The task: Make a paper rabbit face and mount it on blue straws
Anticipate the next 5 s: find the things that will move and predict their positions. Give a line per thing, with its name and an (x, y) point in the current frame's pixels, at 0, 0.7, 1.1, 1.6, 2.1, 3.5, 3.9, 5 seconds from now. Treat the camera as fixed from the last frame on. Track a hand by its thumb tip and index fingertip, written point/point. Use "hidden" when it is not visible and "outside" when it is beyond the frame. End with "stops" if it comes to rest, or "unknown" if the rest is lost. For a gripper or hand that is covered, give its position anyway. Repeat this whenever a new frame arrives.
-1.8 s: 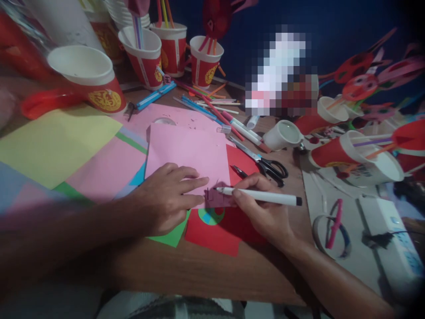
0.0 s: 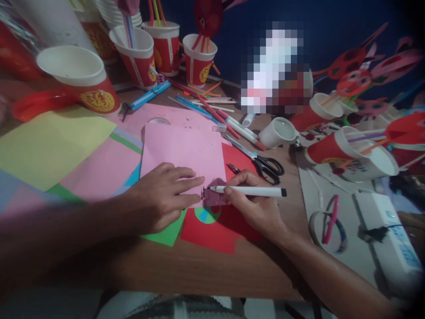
white marker with black tip: (248, 191) (247, 191) (243, 193) (242, 193) (243, 195) (247, 199) (247, 200) (244, 196)
right hand: (226, 187)/(229, 192) (224, 189)/(228, 192) (222, 190)/(224, 194) (219, 191)/(223, 194) (221, 192)/(224, 196) (223, 197)/(229, 204) (224, 197)/(229, 203) (222, 194)/(223, 196)

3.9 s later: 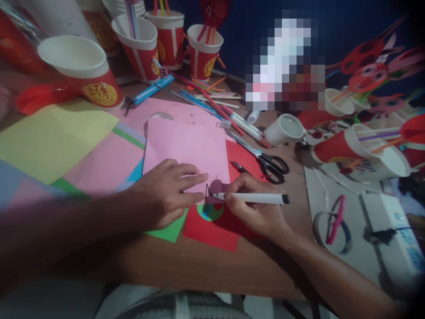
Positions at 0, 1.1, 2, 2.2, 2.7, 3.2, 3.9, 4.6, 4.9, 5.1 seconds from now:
right hand: (227, 195)/(232, 200) (225, 191)/(226, 194) (226, 194)/(228, 198) (225, 192)/(226, 193) (225, 194)/(228, 198) (225, 194)/(228, 199) (224, 195)/(227, 200) (225, 193)/(226, 197) (225, 195)/(229, 200) (225, 195)/(228, 199)

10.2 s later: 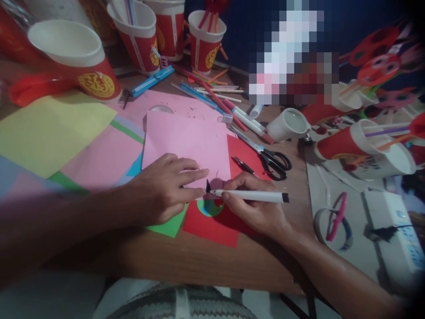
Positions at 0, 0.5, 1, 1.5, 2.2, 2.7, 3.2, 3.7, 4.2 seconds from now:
white marker with black tip: (250, 195) (255, 190) (256, 188) (254, 191) (250, 195) (249, 194) (253, 192) (250, 194) (253, 192)
right hand: (224, 192)/(229, 198) (228, 189)/(231, 193) (230, 186)/(233, 190) (228, 189)/(231, 194) (224, 193)/(228, 198) (224, 193)/(228, 197) stops

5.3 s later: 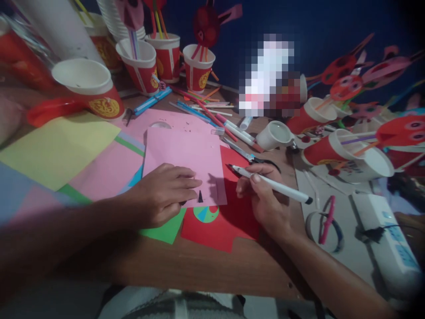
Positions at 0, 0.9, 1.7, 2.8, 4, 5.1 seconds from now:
white marker with black tip: (271, 184) (264, 191) (241, 196) (235, 202) (237, 205) (261, 196)
left hand: (179, 196)/(198, 199) (170, 180)/(190, 176) (199, 216)/(214, 205) (201, 235)/(214, 216) (201, 224)/(214, 213) (195, 210)/(212, 207)
right hand: (251, 175)/(248, 172) (244, 177)/(237, 169) (229, 197)/(220, 188) (225, 198)/(215, 193) (222, 199)/(213, 189) (236, 191)/(240, 194)

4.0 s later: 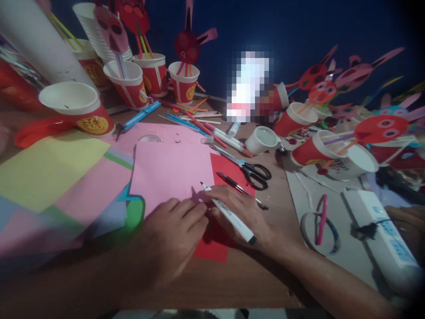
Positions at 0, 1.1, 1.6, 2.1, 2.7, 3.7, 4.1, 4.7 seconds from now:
white marker with black tip: (228, 214) (251, 203) (245, 204) (243, 206) (240, 206) (240, 210) (241, 212) (244, 205)
left hand: (194, 236)/(207, 223) (187, 221)/(205, 217) (185, 222)/(206, 215) stops
right hand: (213, 209)/(204, 198) (226, 199)/(230, 202) (222, 200)/(226, 206) (221, 201)/(223, 207) (218, 203)/(220, 207) (218, 207)/(222, 213) (217, 210)/(221, 217) (223, 204)/(223, 208)

